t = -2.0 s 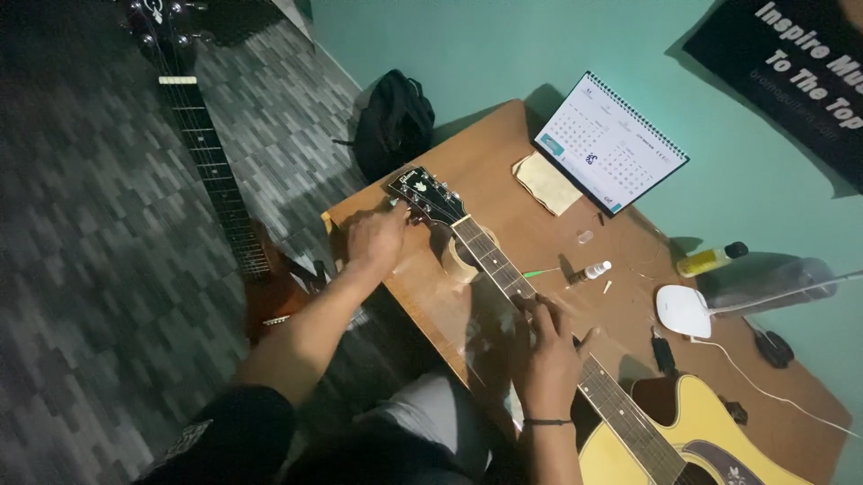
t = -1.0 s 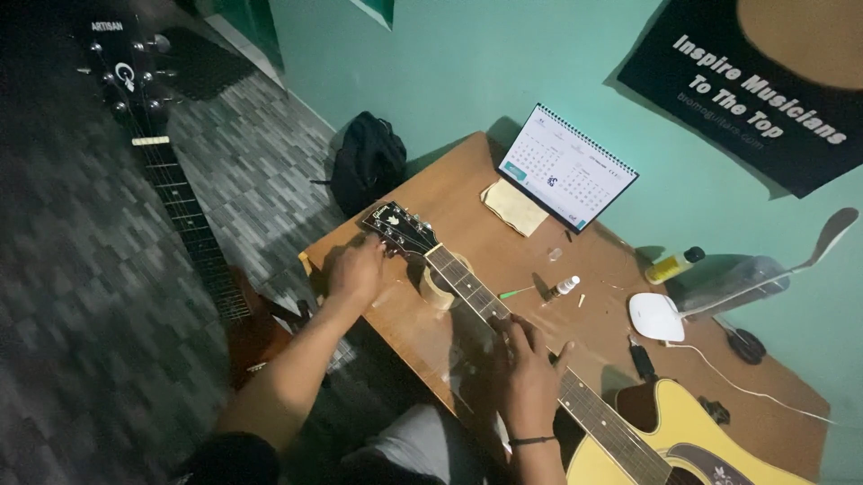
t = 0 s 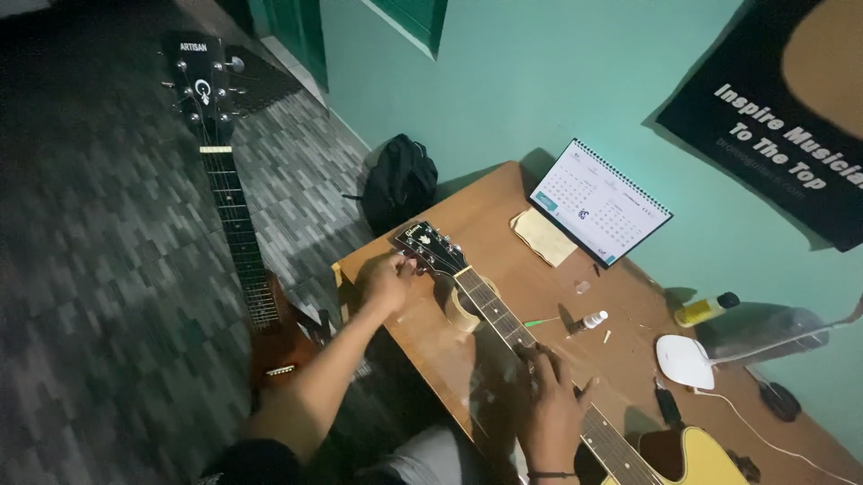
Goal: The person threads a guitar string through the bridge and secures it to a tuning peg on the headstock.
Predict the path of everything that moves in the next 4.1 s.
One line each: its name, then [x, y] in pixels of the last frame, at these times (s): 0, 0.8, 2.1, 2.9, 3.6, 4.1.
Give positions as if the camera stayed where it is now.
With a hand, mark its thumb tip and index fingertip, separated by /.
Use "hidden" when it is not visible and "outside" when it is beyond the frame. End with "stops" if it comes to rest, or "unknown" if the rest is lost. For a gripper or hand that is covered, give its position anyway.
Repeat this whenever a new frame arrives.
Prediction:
left hand: [412, 263]/[415, 272] [408, 254]/[412, 276] [407, 261]/[413, 276] [413, 271]/[414, 272] [408, 270]/[409, 265] [407, 260]/[396, 262]
right hand: [519, 374]/[521, 356] [519, 373]/[521, 355] [519, 368]/[519, 356] [520, 369]/[518, 355] [519, 367]/[516, 352] [451, 277]/[461, 270]

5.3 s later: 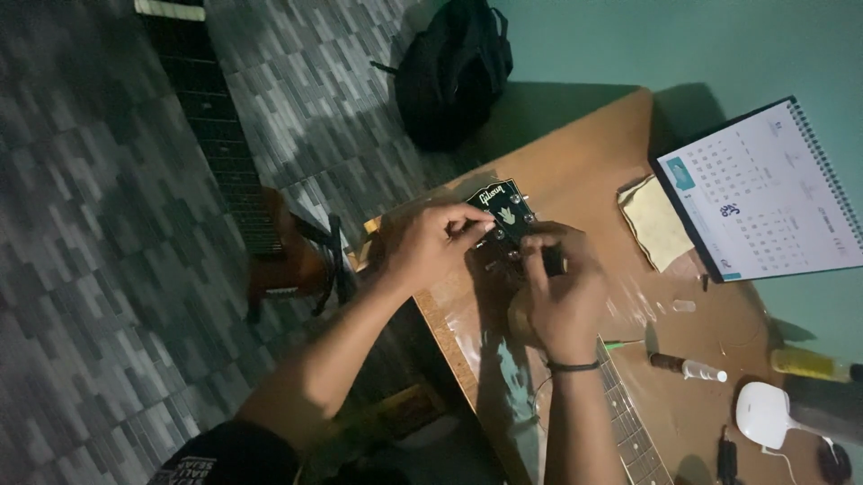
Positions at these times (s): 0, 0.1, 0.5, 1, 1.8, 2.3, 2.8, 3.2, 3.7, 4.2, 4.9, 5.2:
small green-handled screwdriver: [618, 344] [618, 344] [618, 344] [618, 344] [618, 344] [618, 344] [618, 344] [618, 344] [640, 343] outside outside outside
thin metal guitar string: [507, 238] [512, 241] [555, 301] [530, 442] outside outside outside outside outside outside hidden hidden
left hand: [483, 229]/[489, 220] [486, 235]/[489, 222] [484, 240]/[478, 232] [456, 390]/[459, 366] [394, 452]/[380, 459] outside outside [708, 436]/[693, 420] [638, 363]/[617, 343] outside outside outside
right hand: [533, 240]/[534, 240] [539, 239]/[538, 243] [608, 295]/[608, 293] outside outside outside outside outside outside outside outside outside

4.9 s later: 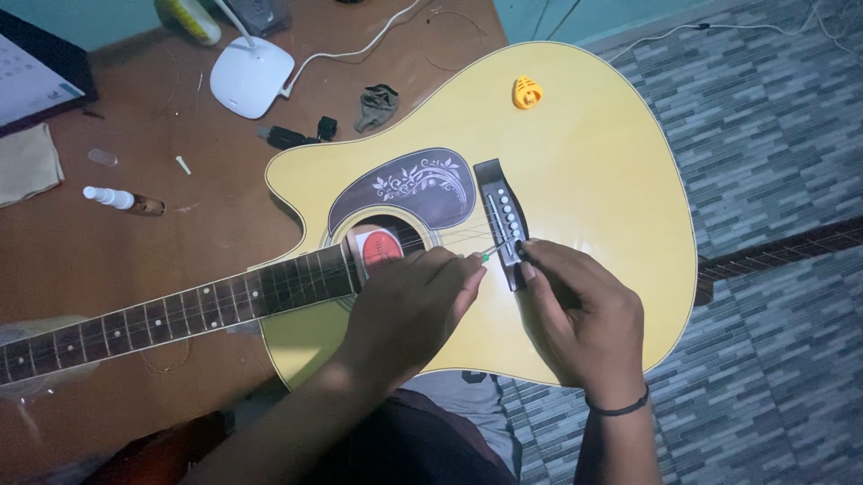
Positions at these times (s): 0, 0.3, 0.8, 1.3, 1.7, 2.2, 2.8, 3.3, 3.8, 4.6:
small green-handled screwdriver: [489, 253] [489, 253] [487, 258] [482, 261] [483, 261] [484, 263] [503, 238] [518, 226] [502, 226] [367, 285]
thin metal guitar string: hidden hidden hidden hidden hidden hidden [356, 449] [356, 449] [499, 250] [418, 293]
white bridge pin: [519, 242] [516, 235] [517, 234] [512, 228] [511, 227] [521, 235] [547, 221] hidden hidden [468, 269]
left hand: [473, 283]/[471, 266] [472, 286]/[471, 270] [477, 281]/[471, 281] [474, 277]/[469, 286] [468, 280]/[465, 289] [470, 283]/[464, 272] [486, 238]/[474, 232] [498, 228]/[481, 228] [491, 237]/[476, 233] [407, 298]/[363, 313]
right hand: [529, 268]/[524, 246] [518, 275]/[512, 244] [505, 280]/[498, 247] [504, 276]/[495, 251] [506, 283]/[495, 250] [523, 257]/[527, 218] [548, 229]/[549, 218] [519, 244]/[515, 225] [538, 247]/[508, 235] [473, 277]/[468, 272]

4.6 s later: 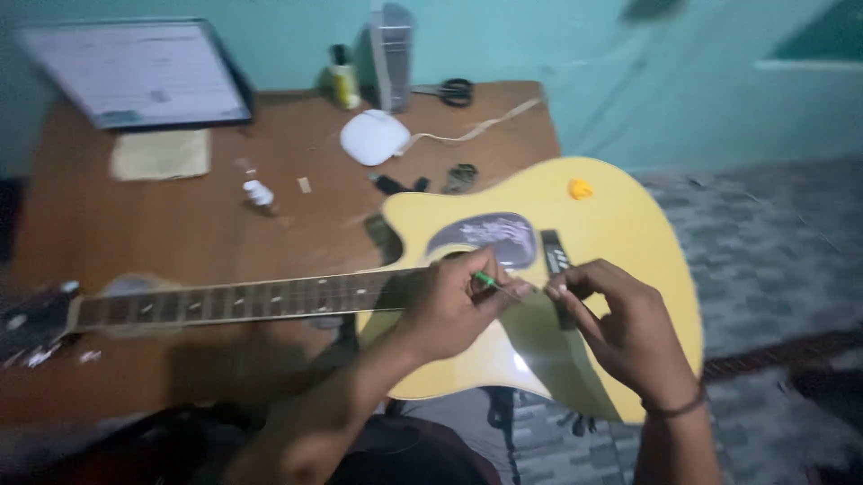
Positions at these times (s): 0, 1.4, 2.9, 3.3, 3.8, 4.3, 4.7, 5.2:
small green-handled screwdriver: [488, 282] [236, 274] [302, 264] stops
thin metal guitar string: [526, 292] [262, 249] [181, 458] outside outside outside outside outside
white bridge pin: [556, 287] [291, 189] stops
left hand: [518, 295]/[481, 302] [253, 280]/[229, 293] outside/[63, 390] outside outside outside outside outside
right hand: [556, 295]/[551, 292] [283, 204]/[285, 209] outside [272, 475]/[270, 388] outside outside [339, 441]/[337, 387] [333, 456]/[301, 411]

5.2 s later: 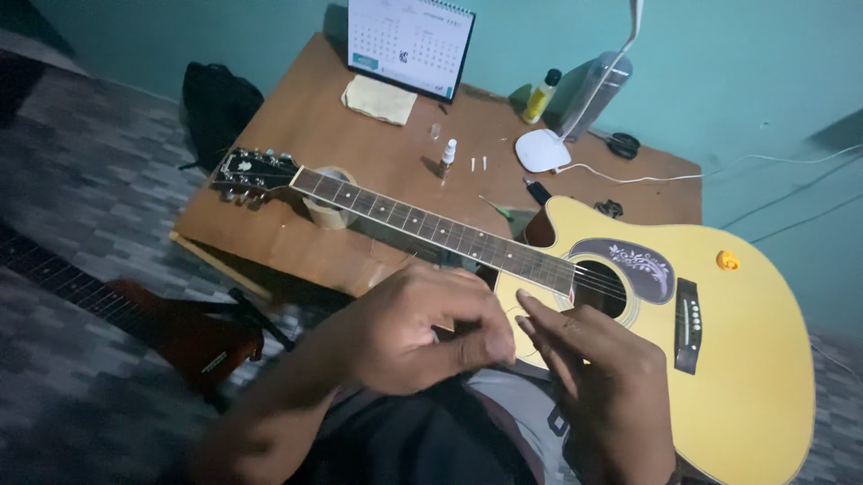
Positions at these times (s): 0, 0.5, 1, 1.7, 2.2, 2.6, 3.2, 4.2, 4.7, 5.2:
thin metal guitar string: [526, 348] [528, 321] [520, 311] [534, 339] [524, 330] [522, 327] [526, 326] [508, 213] [549, 320] [544, 300]
left hand: [507, 347]/[505, 360] [525, 341]/[514, 307] [501, 308]/[504, 302] [526, 384]/[528, 358] [516, 353]/[505, 334] [516, 335]/[486, 335] [512, 340]/[521, 325] [443, 220]/[432, 235] [464, 225]/[454, 238] [498, 236]/[489, 245]
right hand: [527, 343]/[524, 296] [538, 333]/[524, 320] [546, 338]/[538, 320] [558, 336]/[552, 321] [543, 349]/[540, 325] [540, 339]/[541, 329] [535, 346]/[537, 327] [655, 385]/[648, 404] [704, 378]/[670, 386] [618, 354]/[600, 358]

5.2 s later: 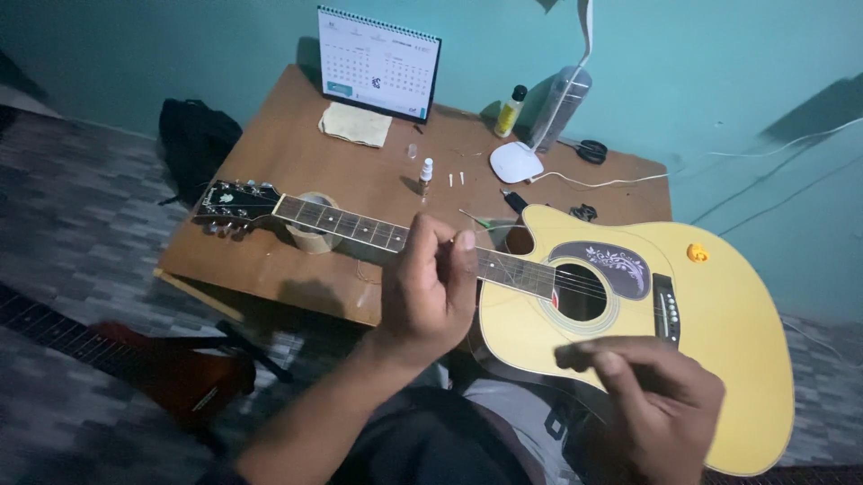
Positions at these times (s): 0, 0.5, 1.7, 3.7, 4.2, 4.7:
thin metal guitar string: [519, 303] [518, 305] [522, 301] [551, 324] [560, 336] [586, 345]
left hand: [470, 247]/[462, 256] [495, 249]/[492, 270] [469, 237]/[461, 250] [454, 252]/[458, 258] [532, 317]/[527, 319] [568, 363]/[577, 367]
right hand: [593, 349]/[578, 354] [528, 357]/[520, 345] [581, 347]/[567, 342] [700, 368]/[688, 370] [632, 373]/[639, 382] [620, 348]/[636, 360]

